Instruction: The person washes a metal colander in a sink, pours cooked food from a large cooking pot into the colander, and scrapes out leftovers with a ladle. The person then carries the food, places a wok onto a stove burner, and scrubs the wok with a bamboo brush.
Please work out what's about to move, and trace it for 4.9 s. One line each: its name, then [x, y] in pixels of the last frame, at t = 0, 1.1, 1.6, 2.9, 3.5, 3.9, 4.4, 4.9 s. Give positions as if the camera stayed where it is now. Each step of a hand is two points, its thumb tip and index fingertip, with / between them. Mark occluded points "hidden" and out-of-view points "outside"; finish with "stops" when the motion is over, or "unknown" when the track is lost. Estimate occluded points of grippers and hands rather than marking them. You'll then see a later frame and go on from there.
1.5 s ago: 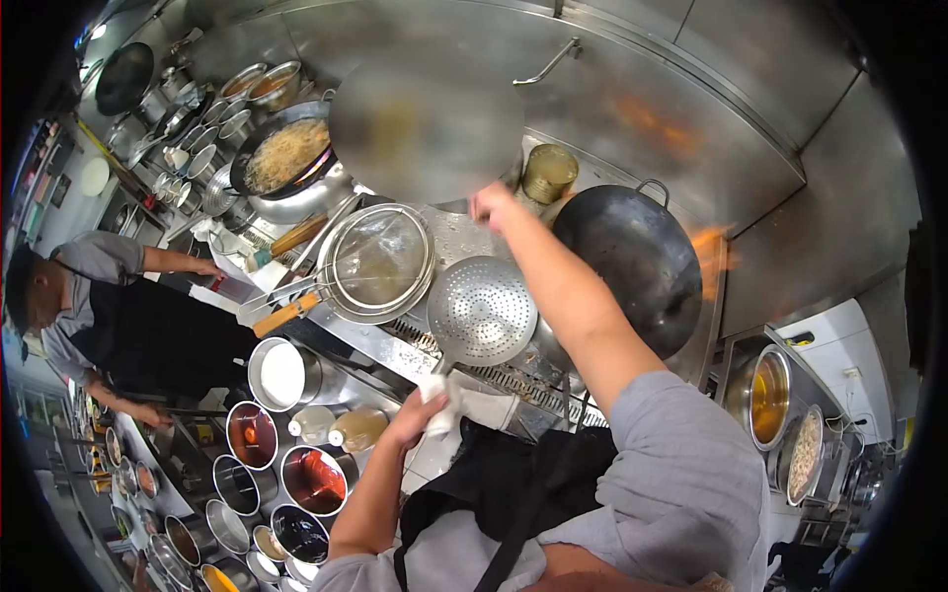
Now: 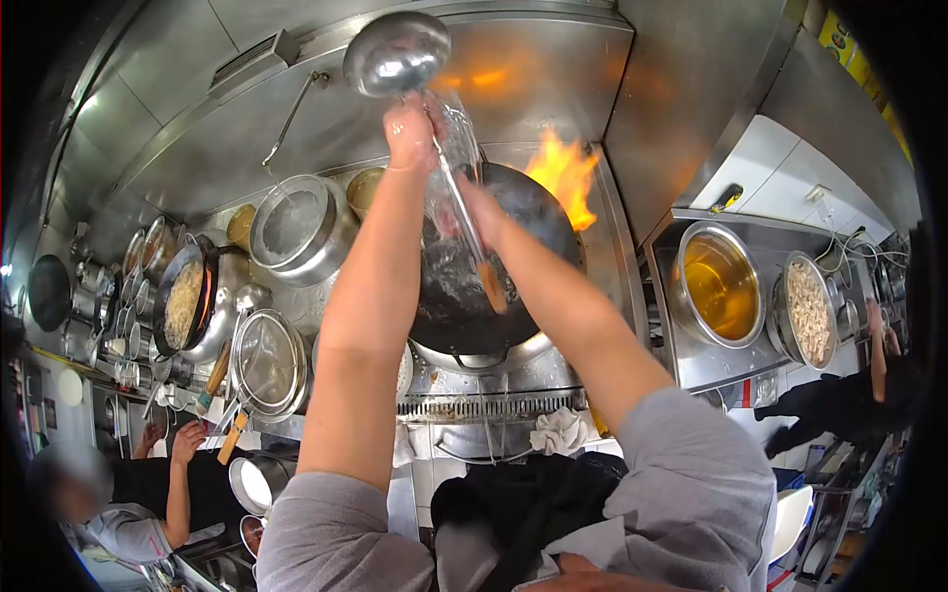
bamboo wok brush: [598, 420] [598, 420] [598, 420] [598, 420] [610, 397] [466, 309] [504, 268] [536, 240]
steel ladle with wooden handle: [443, 160] [624, 376] stops
left hand: [419, 97]/[431, 99] [497, 393]/[489, 383] [459, 383]/[463, 380] [474, 375]/[470, 368] [367, 317]/[373, 324] [369, 317]/[381, 322] [373, 322]/[385, 328] [374, 323]/[387, 329]
right hand: [465, 175]/[440, 195] [616, 400]/[628, 370] [574, 435]/[573, 407] [689, 402]/[693, 406] [610, 417]/[617, 388] [489, 312]/[492, 291] [516, 277]/[515, 260] [546, 268]/[544, 245]

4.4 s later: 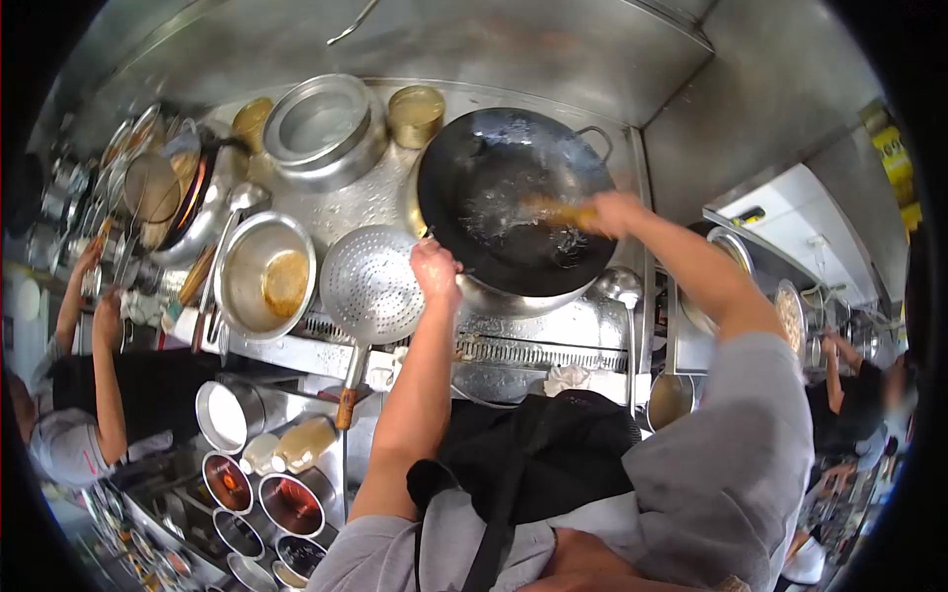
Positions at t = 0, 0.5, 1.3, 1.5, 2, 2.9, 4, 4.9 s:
black wok: [515, 201] [520, 201] [521, 201] [535, 197] [597, 211] [524, 197] stops
bamboo wok brush: [566, 215] [600, 199] [663, 290] [644, 291] [626, 271] [580, 141] [601, 187] [619, 119]
left hand: [424, 238]/[438, 247] [426, 239]/[441, 248] [446, 222]/[446, 239] [473, 215]/[468, 228] [571, 317]/[557, 326] [510, 289]/[509, 288] [545, 304]/[529, 305] [534, 307]/[519, 307]
right hand: [577, 226]/[574, 211] [605, 226]/[604, 205] [679, 316]/[680, 299] [664, 318]/[663, 302] [653, 289]/[640, 283] [564, 144]/[575, 141] [597, 204]/[595, 174] [606, 151]/[623, 141]

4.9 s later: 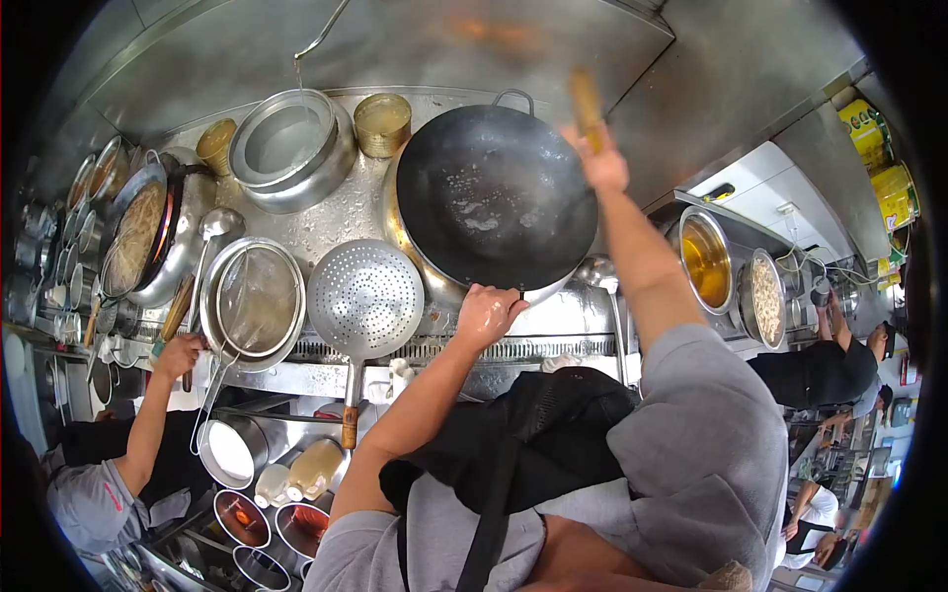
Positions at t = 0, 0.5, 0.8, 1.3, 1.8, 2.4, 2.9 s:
bamboo wok brush: [588, 112] [611, 122] [456, 215] [536, 152] [626, 112] [626, 126] [588, 220]
left hand: [525, 305]/[511, 307] [522, 305]/[508, 306] [520, 307]/[508, 306] [518, 305]/[508, 305] [518, 306]/[508, 305] [515, 304]/[505, 303] [505, 313]/[504, 302]
right hand: [579, 146]/[594, 134] [603, 151]/[614, 131] [482, 232]/[484, 216] [539, 173]/[551, 163] [616, 147]/[630, 146] [617, 160]/[628, 146] [595, 236]/[593, 224]

